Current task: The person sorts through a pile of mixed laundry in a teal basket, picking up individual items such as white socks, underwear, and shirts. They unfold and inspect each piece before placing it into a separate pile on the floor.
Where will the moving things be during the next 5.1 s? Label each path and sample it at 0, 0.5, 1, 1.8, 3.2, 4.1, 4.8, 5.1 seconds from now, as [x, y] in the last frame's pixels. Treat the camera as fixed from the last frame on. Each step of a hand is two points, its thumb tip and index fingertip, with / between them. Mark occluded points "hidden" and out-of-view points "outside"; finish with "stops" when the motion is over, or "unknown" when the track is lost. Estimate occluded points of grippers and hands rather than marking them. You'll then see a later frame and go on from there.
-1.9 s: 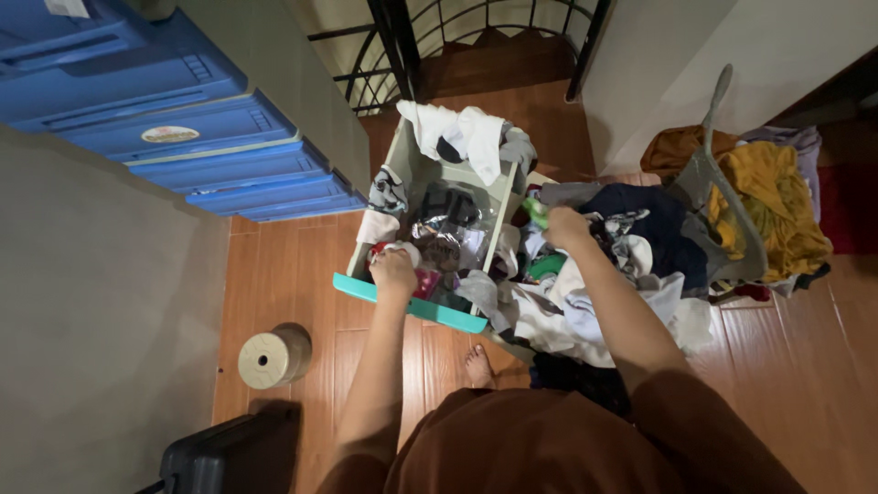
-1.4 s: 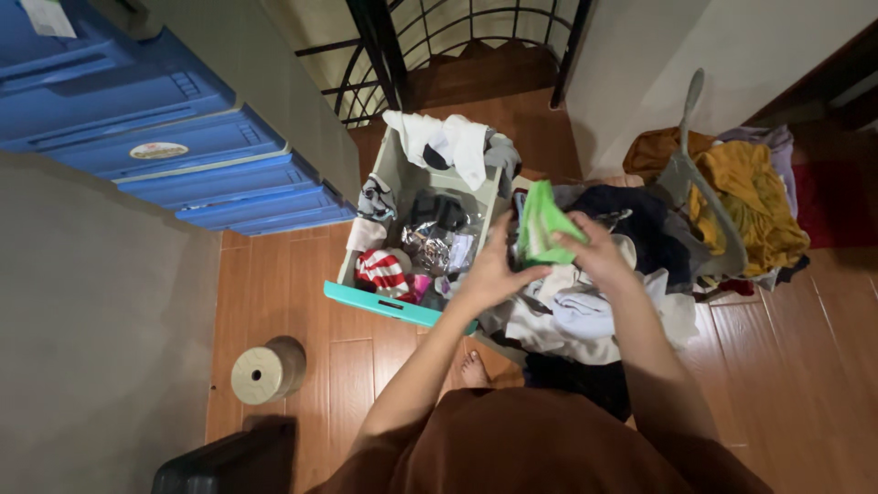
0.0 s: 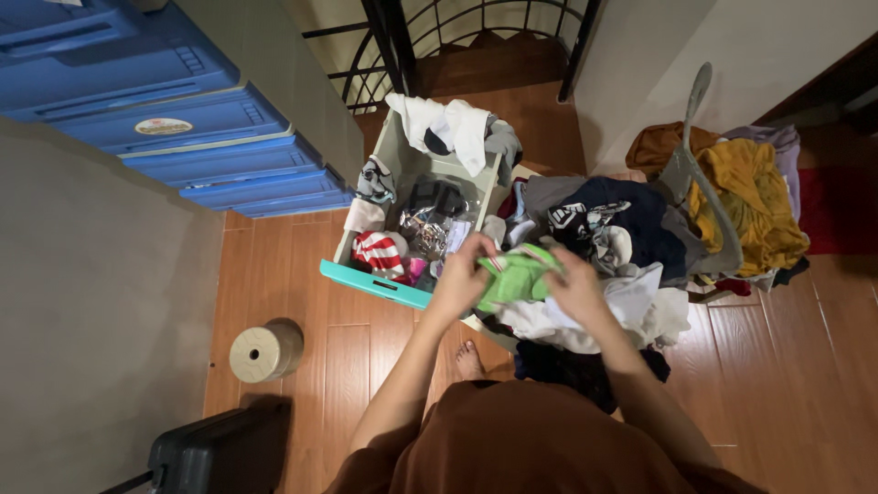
lime green sock: [517, 279] [536, 251] outside [609, 181] [401, 207] [363, 244] [277, 248] [301, 258]
left hand: [491, 270]/[491, 258] [492, 217]/[493, 229] [535, 124]/[572, 139] [592, 185]/[589, 168] [392, 193]/[388, 195] [345, 245]/[342, 221] [295, 252]/[268, 251] [320, 261]/[275, 255]
right hand: [545, 274]/[548, 252] [564, 258]/[555, 241] [737, 157]/[747, 140] [631, 176]/[624, 149] [510, 194]/[514, 187] [486, 222]/[485, 213] [460, 246]/[461, 236] [438, 306]/[453, 288]

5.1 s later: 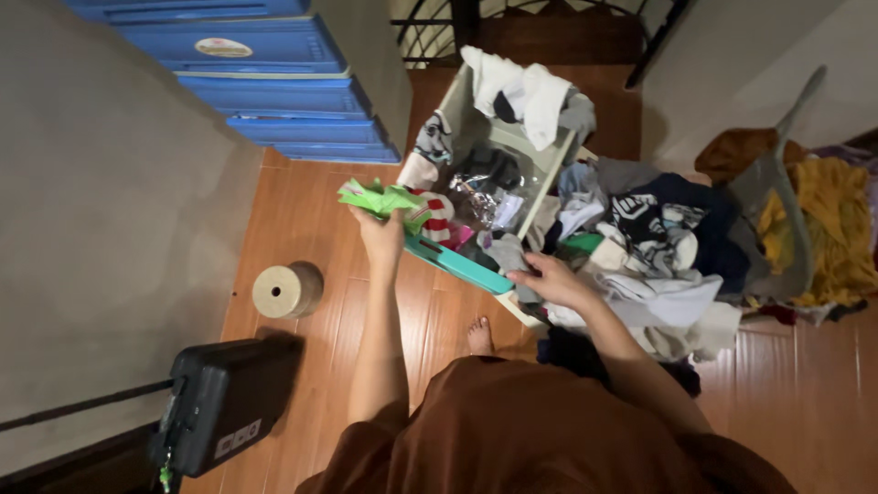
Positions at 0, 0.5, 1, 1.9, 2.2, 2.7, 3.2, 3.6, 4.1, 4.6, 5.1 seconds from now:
lime green sock: [380, 199] [398, 201] [387, 201] [400, 208] stops
plain gray sock: [512, 261] [611, 184] hidden hidden hidden hidden hidden hidden hidden hidden hidden
dark green rolled socks: [582, 243] [582, 243] [572, 242] hidden hidden [483, 246] stops
orange sock with purple stripes: hidden hidden hidden hidden hidden [621, 211] [646, 230] [600, 214] [506, 253] [575, 253] [640, 225]
bunch of white clothes: [656, 305] [656, 305] [656, 305] [656, 305] [656, 305] [656, 305] [656, 305] [656, 305] [630, 301] [782, 255] [837, 270]
left hand: [397, 206]/[353, 192] [403, 219]/[359, 181] [429, 225]/[402, 192] [493, 242]/[492, 234] [500, 227]/[504, 202] [609, 263]/[578, 220] [597, 221]/[584, 201] [517, 187]/[517, 178] [459, 212]/[462, 203] [538, 217]/[525, 200] [584, 239]/[604, 199]
right hand: [509, 276]/[524, 260] [584, 205]/[589, 197] [566, 251]/[575, 223] [568, 258]/[570, 253] [574, 251]/[575, 248] [660, 212]/[648, 206] [665, 231]/[647, 219] [620, 273]/[627, 241] [656, 304]/[656, 267] [855, 223]/[840, 194] outside

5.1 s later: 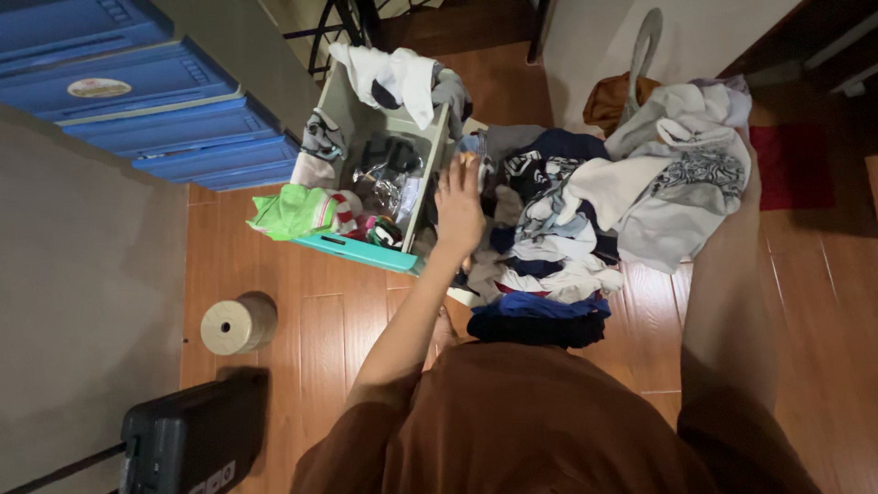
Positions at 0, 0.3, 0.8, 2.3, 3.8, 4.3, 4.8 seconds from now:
orange sock with purple stripes: [465, 172] [435, 202] stops
bunch of white clothes: [665, 178] [679, 183] [632, 197] [547, 203] [499, 221] stops
blue and gray patterned sock: [546, 213] [558, 203] [520, 219] hidden [443, 142] [410, 121] [386, 98]
blue and gray patterned sock: [322, 136] [322, 136] [322, 136] [322, 136] [322, 136] [322, 136] [306, 111]
left hand: [468, 203]/[472, 161] [541, 236]/[528, 207] [506, 256]/[505, 223] [547, 232]/[529, 187] [384, 94]/[382, 83] [350, 83]/[345, 73] [298, 48]/[293, 49]
right hand: [706, 132]/[690, 111] [717, 143]/[701, 123] [657, 138]/[639, 124] [538, 186]/[555, 145] [467, 155]/[463, 146] [468, 154]/[468, 135] [401, 71]/[395, 71]

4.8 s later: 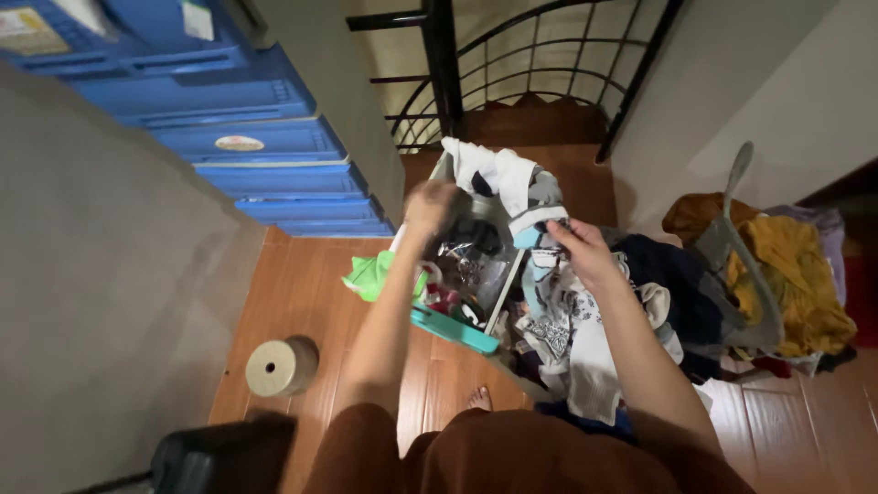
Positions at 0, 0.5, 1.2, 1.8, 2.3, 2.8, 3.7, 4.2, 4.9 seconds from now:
blue and gray patterned sock: [540, 254] [529, 227] [576, 182] [621, 242] [610, 257] [618, 262] [608, 275] [601, 286] [541, 274]
blue and gray patterned sock: [422, 222] [421, 207] [556, 179] [618, 249] [611, 259] [624, 265] [612, 276] [602, 288] [539, 275]
left hand: [451, 188]/[443, 185] [402, 198]/[405, 190] [538, 227]/[550, 161] [591, 270]/[590, 262] [603, 253]/[607, 242] [603, 281]/[612, 249] [604, 285]/[616, 259] [591, 272]/[599, 250] [504, 247]/[518, 251]
right hand: [551, 227]/[542, 224] [539, 201]/[528, 195] [576, 185]/[579, 170] [688, 215]/[676, 191] [658, 303]/[658, 269] [699, 288]/[713, 248] [636, 307]/[659, 269] [624, 306]/[630, 273] [578, 272]/[563, 259]

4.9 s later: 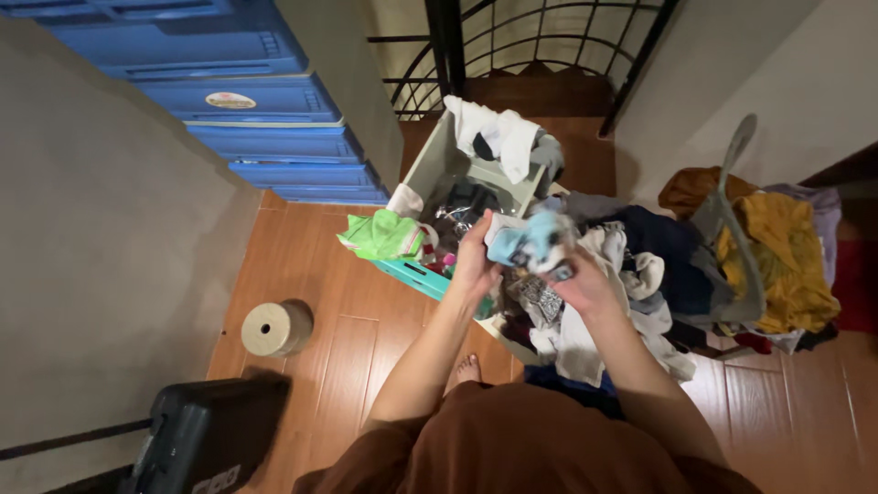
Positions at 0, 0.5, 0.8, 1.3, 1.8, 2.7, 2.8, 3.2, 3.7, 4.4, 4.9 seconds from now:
blue and gray patterned sock: [530, 243] [467, 200] [477, 230] [475, 241] [459, 251] stops
blue and gray patterned sock: [527, 244] [467, 200] [477, 230] [475, 241] [459, 251] stops
black sock with white pattern: hidden hidden hidden hidden hidden [644, 263] [645, 274] [635, 289] [520, 293] [437, 312] [420, 291]
long white sock: hidden hidden hidden hidden hidden hidden hidden hidden hidden [546, 313] [583, 298]
left hand: [489, 214]/[503, 218] [464, 203]/[459, 204] [455, 221]/[447, 222] [474, 244]/[472, 236] [573, 292]/[596, 255] [571, 342]/[580, 319] [592, 330]/[589, 310] [603, 294]/[602, 288] [467, 288]/[469, 284] [443, 291]/[425, 260] [534, 305]/[522, 281]
right hand: [563, 241]/[550, 227] [470, 206]/[472, 191] [474, 231]/[473, 219] [518, 244]/[518, 235] [580, 310]/[578, 293] [677, 252]/[664, 249] [688, 255]/[672, 250] [694, 285]/[680, 266] [605, 291]/[588, 292] [539, 325]/[542, 297] [592, 299]/[593, 297]

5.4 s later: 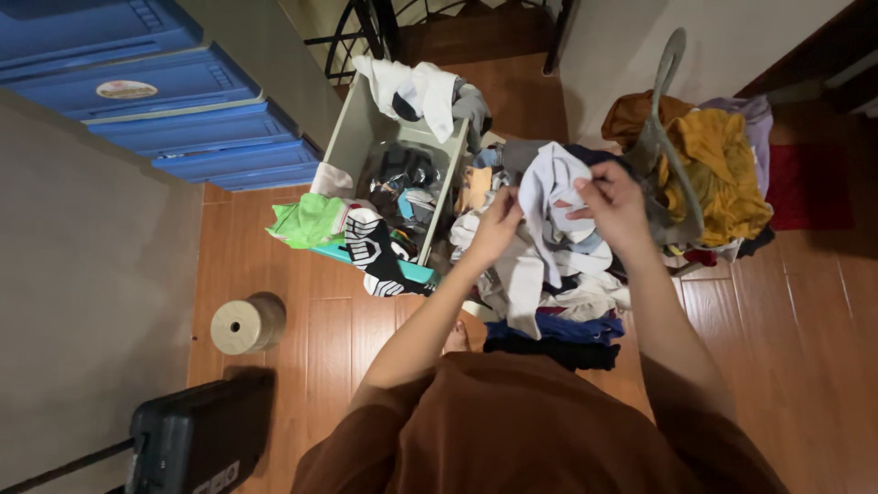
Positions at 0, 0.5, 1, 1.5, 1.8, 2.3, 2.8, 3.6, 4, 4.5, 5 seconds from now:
long white sock: [556, 199] [568, 158] [546, 200] [467, 150] [447, 158] [394, 70] stops
cream white sock: [566, 205] [566, 205] [566, 205] [566, 205] [566, 205] [566, 205] [545, 201] [556, 180] [535, 179] [471, 163] [474, 170]
left hand: [528, 204]/[531, 196] [543, 181]/[538, 184] [480, 274]/[475, 256] [330, 181]/[336, 181] [298, 145]/[290, 144] [293, 65]/[268, 34] [456, 164]/[468, 137] [549, 206]/[526, 163] [491, 184]/[496, 170] [408, 131]/[414, 134] [420, 146]/[420, 131]
right hand: [582, 181]/[582, 181] [608, 157]/[629, 144] [682, 121]/[683, 108] [629, 134]/[634, 120] [594, 148]/[589, 135] [513, 114]/[499, 84] [547, 226]/[549, 202] [585, 148]/[574, 158] [560, 152]/[554, 155] [543, 178]/[541, 168] [537, 176]/[532, 175]

